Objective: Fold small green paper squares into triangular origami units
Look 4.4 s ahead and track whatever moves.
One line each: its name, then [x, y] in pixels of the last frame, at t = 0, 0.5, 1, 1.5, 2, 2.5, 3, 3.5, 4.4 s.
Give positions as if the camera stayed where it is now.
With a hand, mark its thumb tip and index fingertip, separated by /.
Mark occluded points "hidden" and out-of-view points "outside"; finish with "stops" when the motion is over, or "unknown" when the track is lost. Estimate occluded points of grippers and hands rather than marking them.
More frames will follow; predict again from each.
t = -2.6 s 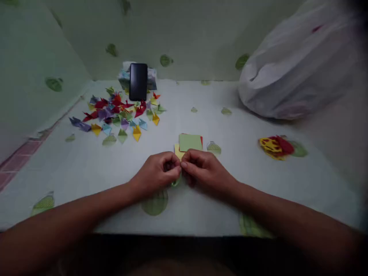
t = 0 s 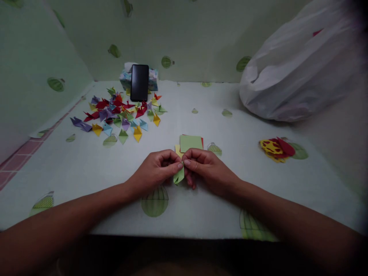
folded green origami paper: [179, 176] [179, 176] [179, 177] [178, 177] [181, 169] [182, 167] stops

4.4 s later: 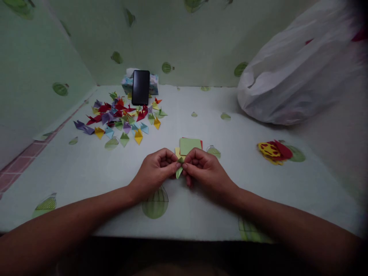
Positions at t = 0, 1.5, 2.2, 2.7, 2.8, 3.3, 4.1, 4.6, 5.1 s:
folded green origami paper: [180, 169] [182, 161] [185, 160] [182, 161] [182, 159] [185, 158] [182, 161] [181, 164] [182, 166]
left hand: [185, 165]/[177, 164] [180, 164]/[177, 159] [183, 165]/[180, 163] [182, 164]/[180, 164] [180, 159]/[178, 156] [183, 165]/[177, 161] [182, 165]/[177, 161] [180, 160]/[177, 160] [181, 158]/[181, 160]

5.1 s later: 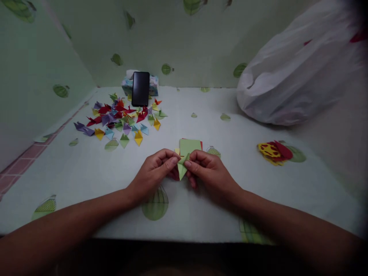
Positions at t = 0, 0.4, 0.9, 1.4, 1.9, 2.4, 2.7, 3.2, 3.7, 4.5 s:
folded green origami paper: [182, 167] [183, 169] [182, 169] [184, 169] [183, 169] [182, 171] [181, 171] [182, 173] [181, 173] [182, 179]
left hand: [180, 159]/[181, 161] [185, 163]/[181, 168] [185, 164]/[180, 168] [186, 167]/[182, 166] [185, 165]/[181, 169] [184, 163]/[180, 169] [184, 165]/[178, 171] [184, 166]/[179, 171] [184, 166]/[179, 169] [187, 171]/[184, 176]

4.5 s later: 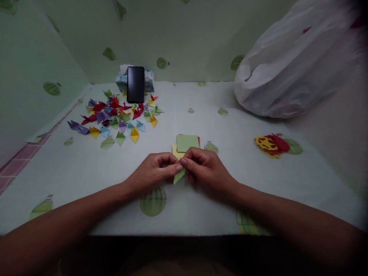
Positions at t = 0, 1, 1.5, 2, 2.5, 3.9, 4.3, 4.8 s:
folded green origami paper: [179, 175] [180, 161] [182, 155] [181, 157] [177, 153] [177, 168] [177, 168] [181, 172]
left hand: [184, 166]/[181, 172] [180, 161]/[174, 169] [180, 156]/[174, 159] [178, 161]/[175, 157] [174, 154]/[168, 148] [180, 161]/[173, 164] [181, 161]/[173, 165] [183, 164]/[176, 166]
right hand: [180, 160]/[188, 171] [181, 154]/[190, 166] [185, 149]/[193, 160] [185, 149]/[190, 161] [180, 158]/[187, 165] [179, 159]/[181, 165] [178, 160]/[181, 167] [180, 160]/[185, 167]

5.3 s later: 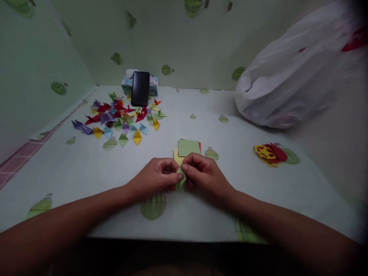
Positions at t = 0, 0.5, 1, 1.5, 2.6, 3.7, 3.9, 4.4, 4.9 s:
folded green origami paper: [181, 179] [183, 171] [184, 165] [183, 164] [179, 168] [179, 162] [180, 162] [182, 159] [182, 160]
left hand: [186, 178]/[178, 177] [189, 178]/[184, 170] [185, 172]/[179, 170] [183, 170]/[177, 171] [182, 164]/[175, 168] [182, 163]/[173, 168] [182, 163]/[175, 168] [183, 165]/[179, 172] [183, 167]/[177, 173]
right hand: [181, 166]/[185, 172] [182, 161]/[189, 170] [187, 157]/[193, 165] [187, 157]/[192, 165] [180, 165]/[186, 176] [177, 167]/[186, 174] [177, 166]/[187, 173] [180, 163]/[189, 171] [183, 159]/[187, 169]

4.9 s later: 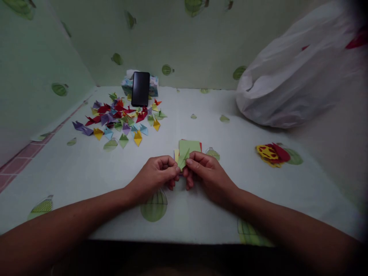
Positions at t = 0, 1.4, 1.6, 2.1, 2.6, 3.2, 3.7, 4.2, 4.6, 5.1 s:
folded green origami paper: [183, 160] [179, 166] [180, 164] [180, 168] [180, 164] stops
left hand: [184, 168]/[177, 174] [182, 163]/[178, 168] [183, 163]/[178, 164] [172, 164]/[177, 166] [181, 166]/[176, 160] [181, 166]/[175, 163] [182, 165]/[177, 161] [182, 165]/[173, 158] [181, 166]/[176, 165] [187, 173]/[178, 165]
right hand: [184, 160]/[188, 169] [184, 161]/[185, 176] [185, 160]/[186, 172] [184, 160]/[186, 174] [183, 164]/[187, 170] [183, 166]/[187, 162] [185, 163]/[187, 163] [183, 164]/[188, 162] [184, 164]/[186, 165] [183, 170]/[191, 175]

